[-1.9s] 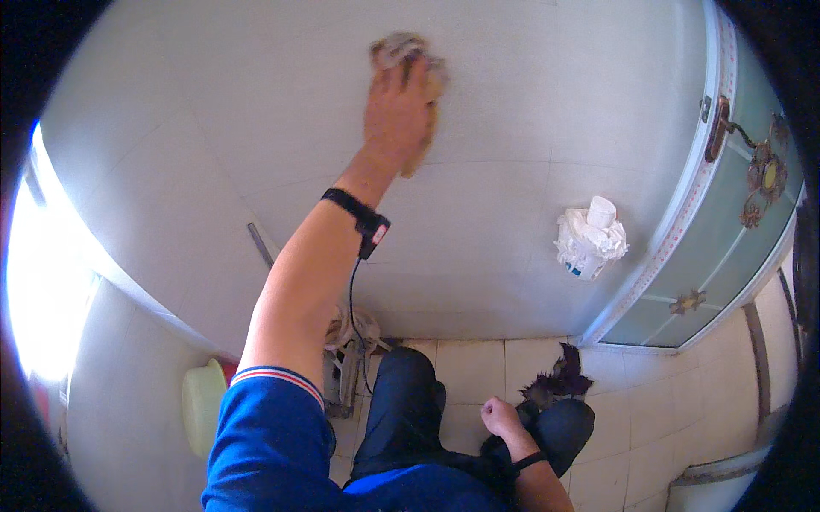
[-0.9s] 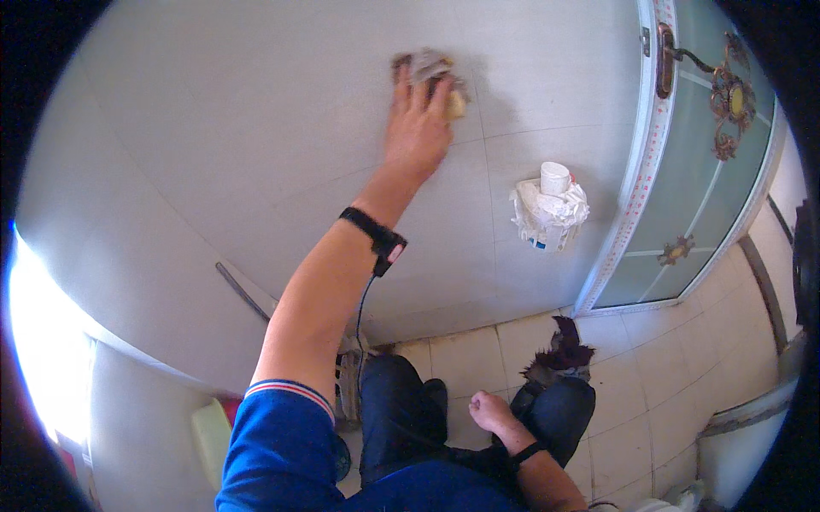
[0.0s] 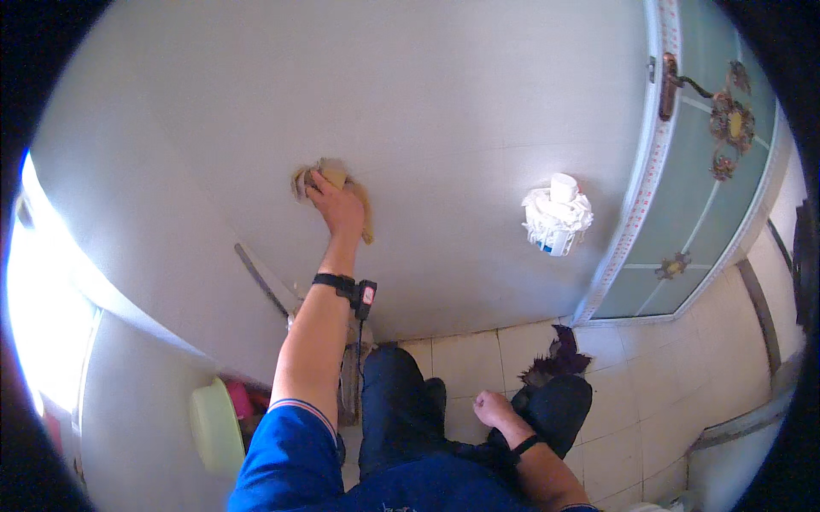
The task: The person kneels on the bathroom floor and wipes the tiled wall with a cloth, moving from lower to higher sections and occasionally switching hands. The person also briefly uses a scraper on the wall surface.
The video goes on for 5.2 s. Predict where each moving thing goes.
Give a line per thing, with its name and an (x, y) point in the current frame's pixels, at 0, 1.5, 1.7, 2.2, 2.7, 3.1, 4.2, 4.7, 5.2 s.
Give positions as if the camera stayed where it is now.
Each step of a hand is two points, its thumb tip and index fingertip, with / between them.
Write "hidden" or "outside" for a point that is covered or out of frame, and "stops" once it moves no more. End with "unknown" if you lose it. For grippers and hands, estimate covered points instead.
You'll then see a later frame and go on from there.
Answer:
grey and yellow cleaning cloth: (332, 183) (484, 406) (467, 441) (455, 452) (578, 329) (536, 184) (505, 159) (633, 89) (579, 40)
left hand: (344, 189)/(324, 164) (480, 403)/(477, 397) (462, 437)/(458, 430) (446, 454)/(450, 464) (453, 366)/(455, 376) (367, 289)/(381, 300) (395, 299)/(395, 292) unknown
right hand: (474, 405)/(480, 403) (480, 417)/(479, 424) (466, 455)/(481, 449) (433, 471)/(478, 436) (579, 327)/(571, 351) (515, 164)/(517, 186) (489, 144)/(486, 161) (605, 90)/(604, 95) (585, 17)/(589, 41)

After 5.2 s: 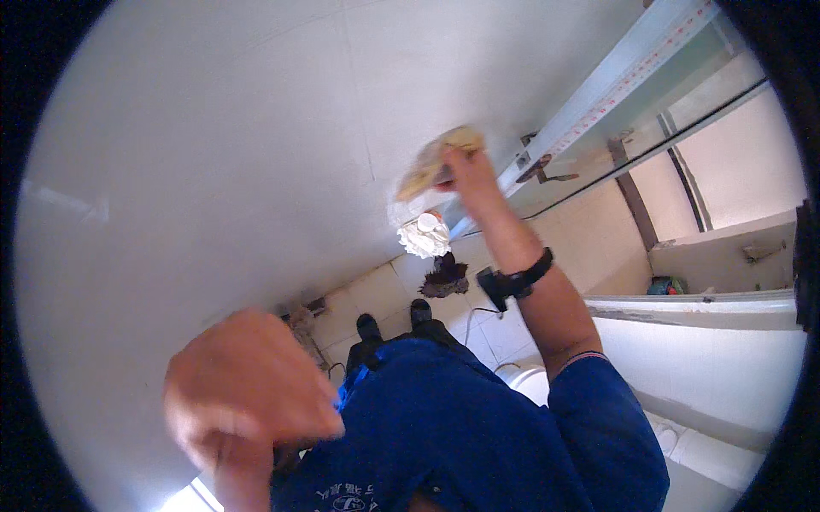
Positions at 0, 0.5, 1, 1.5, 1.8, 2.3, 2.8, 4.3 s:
grey and yellow cleaning cloth: (437, 160) (412, 169) (483, 156) (514, 129) (544, 86) (591, 13) (299, 78) (410, 110)
left hand: (246, 494)/(296, 429) (308, 302)/(310, 294) (313, 296)/(313, 289) (334, 280)/(331, 272) (342, 275)/(336, 265) (339, 293)/(333, 282) (335, 294)/(329, 283) (329, 299)/(323, 290)
right hand: (446, 147)/(446, 141) (398, 179)/(406, 170) (463, 164)/(482, 161) (498, 128)/(507, 122) (526, 88)/(542, 84) (560, 19)/(587, 10) (284, 162)/(269, 117) (381, 146)/(402, 99)

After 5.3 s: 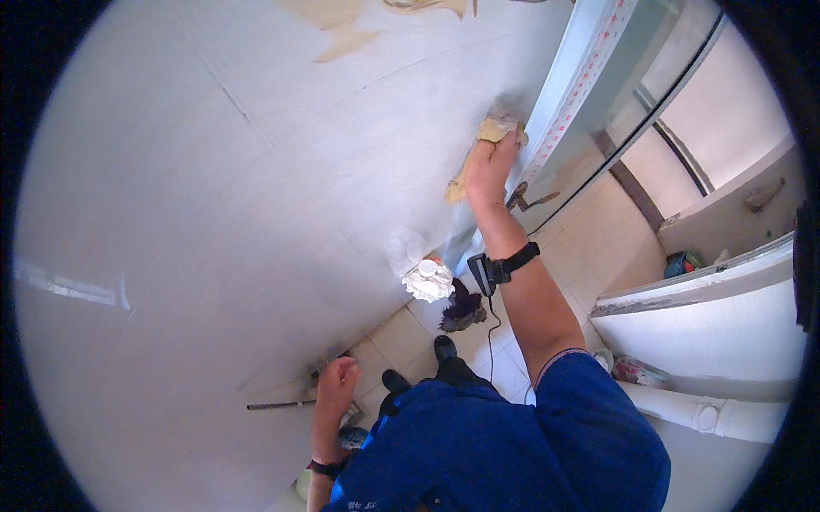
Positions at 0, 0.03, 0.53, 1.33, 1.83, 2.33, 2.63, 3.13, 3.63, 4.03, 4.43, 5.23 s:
grey and yellow cleaning cloth: (495, 134) (493, 135) (451, 182) (307, 347) (154, 409) (99, 403) (102, 388) (98, 361) (89, 348) (46, 355) hidden (109, 331)
left hand: (353, 372)/(350, 365) (355, 371)/(351, 364) (366, 366)/(363, 359) (337, 363)/(323, 342) (178, 418)/(157, 421) (110, 393)/(87, 409) (117, 384)/(91, 401) (113, 362)/(83, 377) (108, 362)/(69, 366) unknown
right hand: (484, 139)/(500, 119) (484, 139)/(494, 125) (433, 191)/(437, 186) (329, 357)/(308, 326) (311, 327)/(291, 309) (347, 246)/(339, 244) (352, 236)/(348, 240) (360, 226)/(354, 229) (368, 212)/(364, 217) (367, 213)/(363, 217) (365, 211)/(361, 215) (378, 226)/(372, 222)

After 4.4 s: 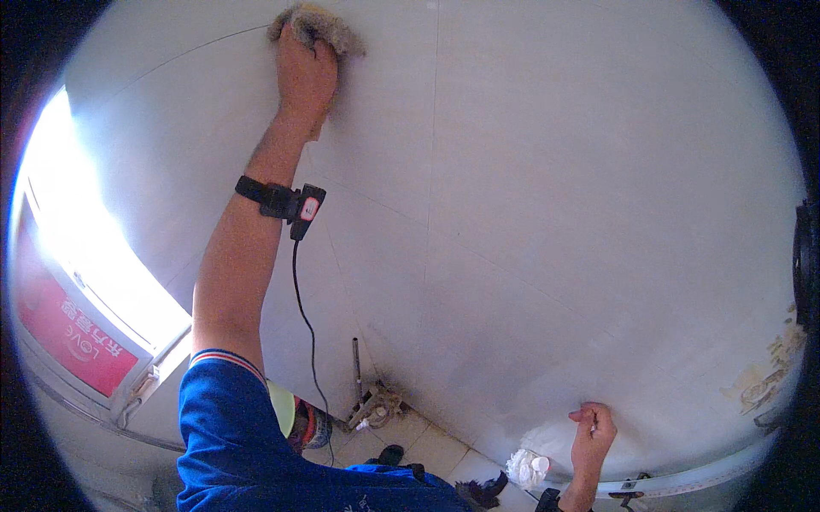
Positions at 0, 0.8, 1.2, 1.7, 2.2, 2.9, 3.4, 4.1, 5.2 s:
grey and yellow cleaning cloth: (316, 33) (424, 203) (452, 176) (566, 40) hidden (472, 112) (436, 141) (749, 235) (454, 196)
left hand: (322, 42)/(315, 16) (424, 226)/(408, 166) (439, 203)/(432, 137) (542, 71)/outside unknown
right hand: (590, 411)/(585, 409) (578, 424)/(578, 418) (570, 428)/(572, 419) (565, 453)/(570, 447) (563, 471)/(570, 464) (533, 461)/(540, 454) (488, 450)/(497, 443) (529, 496)/(538, 489) (466, 473)/(475, 466)

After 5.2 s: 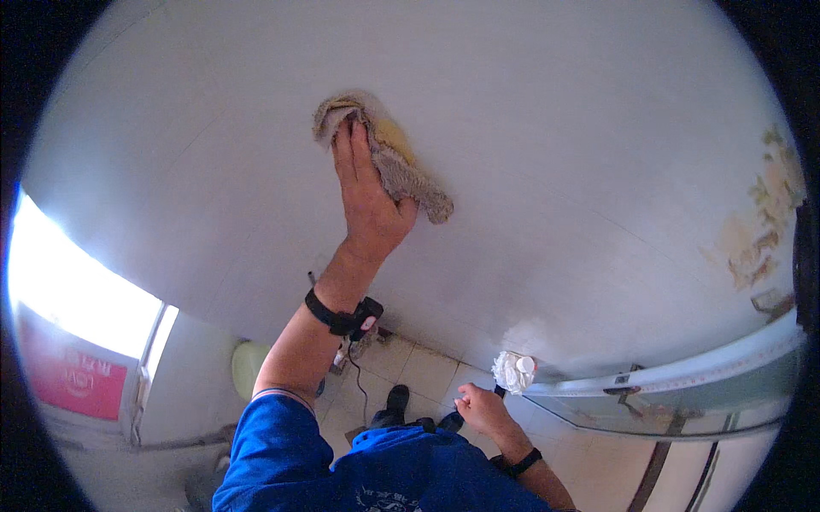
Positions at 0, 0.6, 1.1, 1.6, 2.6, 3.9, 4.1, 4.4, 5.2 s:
grey and yellow cleaning cloth: (383, 151) (681, 241) (710, 252) (722, 283) (781, 278) (755, 120) hidden hidden hidden
left hand: (394, 186)/(357, 122) (663, 264)/(700, 238) (655, 268)/(710, 249) (517, 141)/(526, 70) (505, 127)/(510, 66) (503, 135)/(511, 82) (501, 137)/(514, 87) (504, 136)/(519, 89) (475, 131)/(490, 88)
right hand: (456, 403)/(463, 394) (560, 378)/(555, 368) (665, 307)/(712, 280) (677, 278)/(709, 266) (750, 245)/(782, 253) (702, 158)/(735, 133) unknown

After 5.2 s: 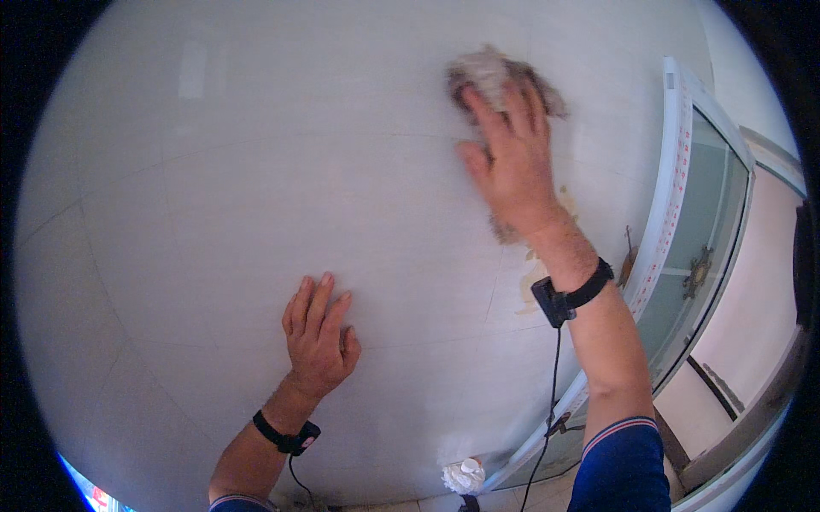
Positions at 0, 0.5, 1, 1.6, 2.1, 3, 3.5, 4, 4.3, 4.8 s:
grey and yellow cleaning cloth: (502, 90) (627, 141) (272, 70) outside (569, 35) (592, 182) (558, 59) (372, 44) (255, 44) (166, 93)
left hand: (344, 326)/(344, 294) (334, 330)/(334, 297) (326, 340)/(328, 308) (288, 357)/(292, 330) (268, 362)/(264, 334) (239, 359)/(231, 329) (240, 360)/(227, 317) (242, 213)/(198, 120) (203, 227)/(155, 138) (173, 236)/(134, 176)
right hand: (466, 147)/(470, 96) (591, 145)/(613, 117) (268, 155)/(243, 104) (249, 24)/outside (528, 1)/outside (553, 191)/(581, 158) (517, 69)/(535, 39) (333, 90)/(333, 39) (232, 118)/(211, 65) (163, 172)/(143, 127)

